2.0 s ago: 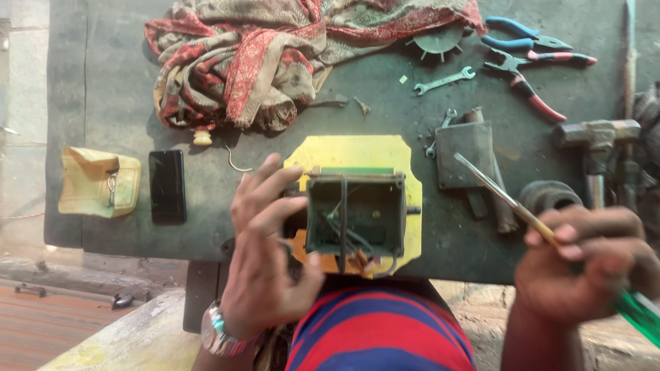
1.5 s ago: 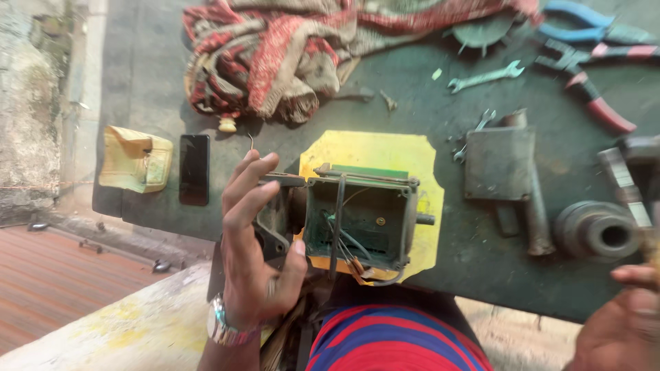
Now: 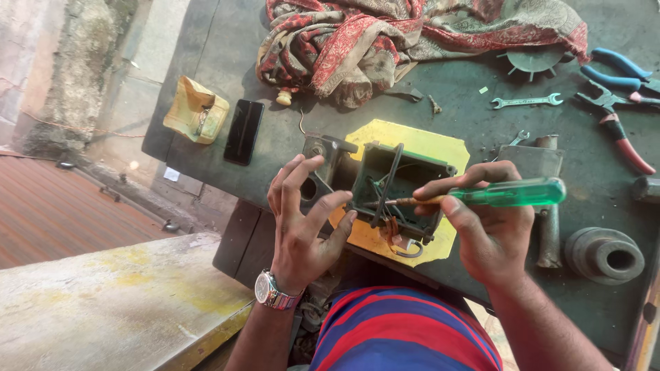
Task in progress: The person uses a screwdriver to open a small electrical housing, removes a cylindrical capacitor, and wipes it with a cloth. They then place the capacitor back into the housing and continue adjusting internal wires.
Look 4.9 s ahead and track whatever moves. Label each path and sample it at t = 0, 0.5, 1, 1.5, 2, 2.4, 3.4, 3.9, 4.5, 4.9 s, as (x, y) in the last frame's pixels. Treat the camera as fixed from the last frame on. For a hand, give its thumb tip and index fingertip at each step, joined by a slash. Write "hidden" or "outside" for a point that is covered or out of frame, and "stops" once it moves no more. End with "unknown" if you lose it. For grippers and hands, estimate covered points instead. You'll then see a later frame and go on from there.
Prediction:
green-handled screwdriver: (459, 197) (472, 193) (471, 204) (487, 214) (483, 224) (494, 231) (479, 212) (497, 217) (481, 244) (499, 240)
left hand: (352, 212)/(347, 194) (352, 211)/(340, 183) (352, 213)/(341, 190) (353, 215)/(341, 185) (353, 218)/(344, 194) (353, 215)/(339, 169) (344, 219)/(333, 195) (351, 221)/(346, 167) (352, 224)/(349, 159) (355, 229)/(350, 160)
right hand: (451, 198)/(462, 179) (477, 185)/(488, 172) (466, 190)/(480, 175) (480, 203)/(495, 192) (464, 212)/(484, 200) (478, 216)/(498, 204) (463, 220)/(480, 202) (471, 225)/(499, 213) (440, 239)/(462, 233) (461, 241)/(477, 232)

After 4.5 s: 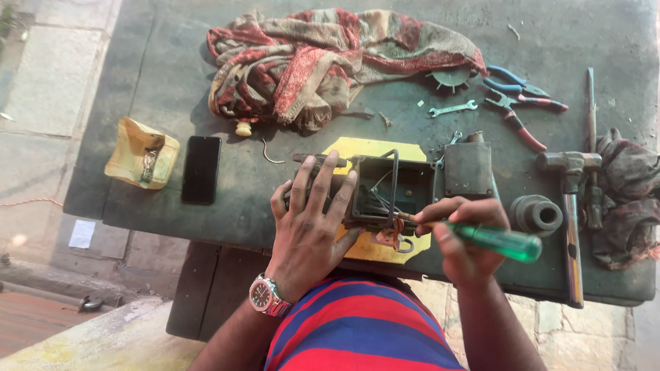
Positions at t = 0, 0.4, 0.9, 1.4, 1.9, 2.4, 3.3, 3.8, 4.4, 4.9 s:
green-handled screwdriver: (454, 229) (460, 219) (553, 244) (445, 192) stops
white cylindrical capacitor with wires: hidden hidden hidden hidden (399, 259) (409, 293) (387, 305) (371, 290) (389, 300) (409, 286)
left hand: (360, 232)/(352, 172) (364, 235)/(355, 172) (378, 260)/(365, 268) (400, 238)/(387, 234) (392, 245)/(384, 260) (417, 259)/(417, 243) (385, 313)/(388, 288) (334, 317)/(339, 283) (369, 314)/(392, 300) (394, 281)/(392, 262)
right hand: (443, 222)/(460, 212) (460, 219)/(469, 209) (555, 239)/(569, 228) (463, 210)/(451, 199) (426, 264)/(427, 255) (415, 310)/(407, 276) (385, 324)/(386, 286) (370, 310)/(372, 279) (386, 328)/(377, 286) (396, 311)/(388, 282)

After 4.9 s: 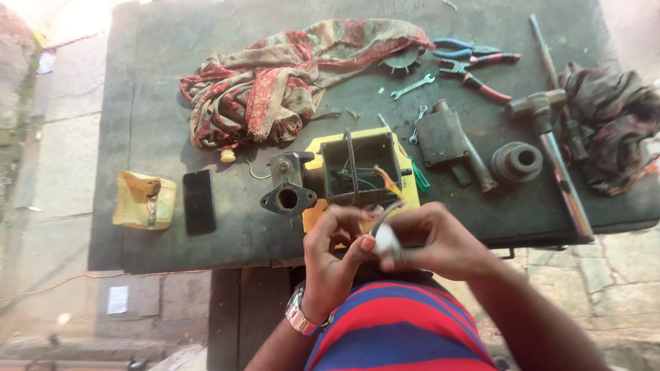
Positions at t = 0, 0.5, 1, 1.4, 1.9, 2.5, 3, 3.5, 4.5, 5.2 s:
white cylindrical capacitor with wires: (388, 243) (407, 223) (417, 230) (422, 232) (409, 228) (412, 228) (409, 228) (408, 229) (385, 237) (418, 195)
dark dirty grey and red rag: (608, 126) (608, 126) (608, 126) (608, 126) (608, 126) (608, 126) (608, 126) (608, 126) (608, 126) (594, 127)
left hand: (371, 240)/(368, 226) (372, 207)/(376, 208) (421, 249)/(410, 234) (419, 254)/(412, 240) (398, 252)/(380, 239) (399, 254)/(393, 229) (385, 240)/(388, 225) (386, 246)/(389, 229) (364, 240)/(359, 232) (394, 211)/(381, 220)
right hand: (381, 269)/(370, 247) (407, 243)/(407, 209) (418, 197)/(415, 178) (406, 197)/(414, 163) (423, 274)/(438, 253) (423, 250)/(420, 238) (424, 247)/(417, 235) (433, 241)/(430, 230) (451, 211)/(460, 217) (589, 130)/(589, 142)

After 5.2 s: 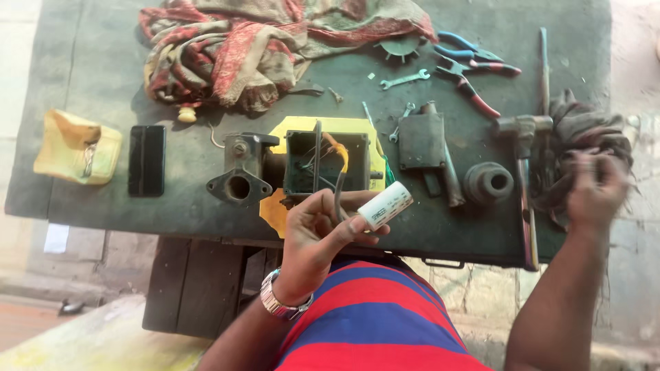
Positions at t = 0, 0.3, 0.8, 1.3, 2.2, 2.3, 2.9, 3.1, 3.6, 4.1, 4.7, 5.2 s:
white cylindrical capacitor with wires: (385, 205) (381, 201) (379, 200) (371, 211) (375, 215) (376, 213) (377, 216) (377, 215) (377, 216) (379, 214) (384, 211) (387, 212)
dark dirty grey and red rag: (586, 153) (580, 154) (475, 183) (466, 185) (469, 185) (469, 180) (472, 182) (476, 181) (485, 181) (491, 179) (500, 176) (511, 173)
left hand: (356, 220)/(341, 225) (353, 213)/(348, 215) (363, 227)/(366, 190) (358, 233)/(350, 209) (378, 245)/(376, 182) (377, 244)/(375, 182) (383, 246)/(377, 184) (384, 248)/(378, 185) (381, 247)/(375, 185) (381, 243)/(373, 182) (392, 241)/(374, 180) (396, 240)/(375, 181)
right hand: (580, 154)/(577, 167) (643, 162)/(607, 174) (436, 198)/(445, 180) (434, 233)/(436, 227) (396, 213)/(401, 207) (398, 209)/(405, 204) (398, 210)/(405, 202) (400, 209)/(406, 203) (400, 210)/(406, 204) (403, 207)/(410, 202) (407, 203)/(412, 198) (413, 202)/(416, 196)

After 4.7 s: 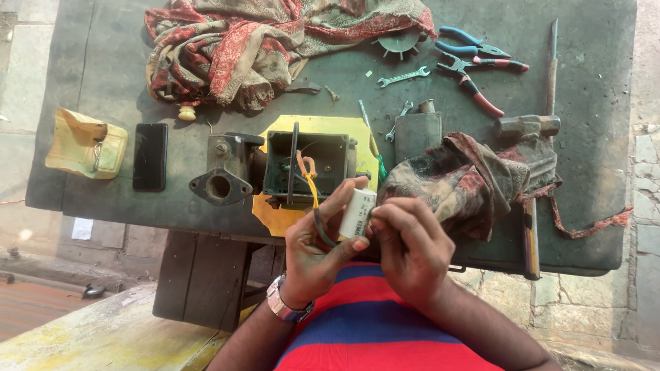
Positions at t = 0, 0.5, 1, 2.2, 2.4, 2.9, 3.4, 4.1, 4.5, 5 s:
white cylindrical capacitor with wires: (358, 214) (362, 215) (364, 214) (357, 218) (355, 214) (336, 217) (344, 228) (364, 216) (363, 210) (365, 207)
dark dirty grey and red rag: (469, 183) (479, 180) (487, 181) (468, 205) (470, 198) (451, 190) (451, 199) (499, 197) (500, 185) (507, 191)
left hand: (365, 245)/(349, 183) (370, 244)/(352, 183) (372, 241)/(353, 181) (367, 235)/(364, 194) (365, 231)/(362, 188) (337, 222)/(354, 191) (338, 221)/(359, 201) (349, 200)/(374, 189) (347, 196)/(374, 189) (346, 191)/(375, 182)
right hand: (379, 207)/(383, 203) (386, 206)/(388, 201) (389, 206)/(389, 200) (383, 202)/(384, 196) (382, 204)/(385, 197) (380, 203)/(383, 197) (371, 217)/(376, 216) (380, 216)/(383, 211) (371, 219)/(376, 213) (379, 220)/(379, 220)

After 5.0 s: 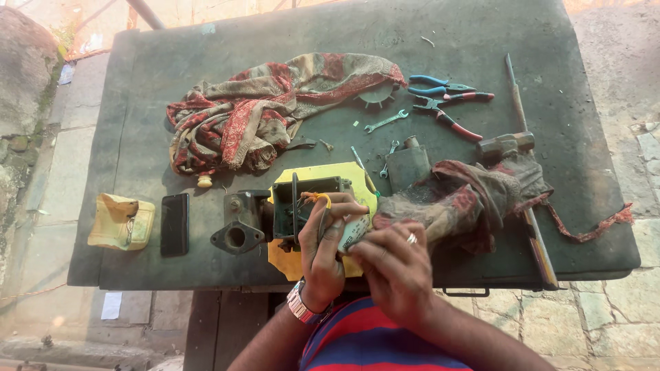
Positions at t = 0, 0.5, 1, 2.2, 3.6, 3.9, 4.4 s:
white cylindrical capacitor with wires: (354, 233) (350, 225) (346, 223) stops
left hand: (336, 221)/(359, 210) (335, 214)/(355, 202) (332, 208)/(352, 197) (334, 211)/(352, 200) (320, 210)/(337, 193) (325, 212)/(346, 198) (328, 215)/(347, 202)
right hand: (367, 242)/(366, 241) (358, 235)/(356, 229) (353, 226)/(350, 220) (374, 204)/(373, 202) (366, 214)/(366, 206) (373, 218)/(370, 208) (385, 208)/(386, 206)

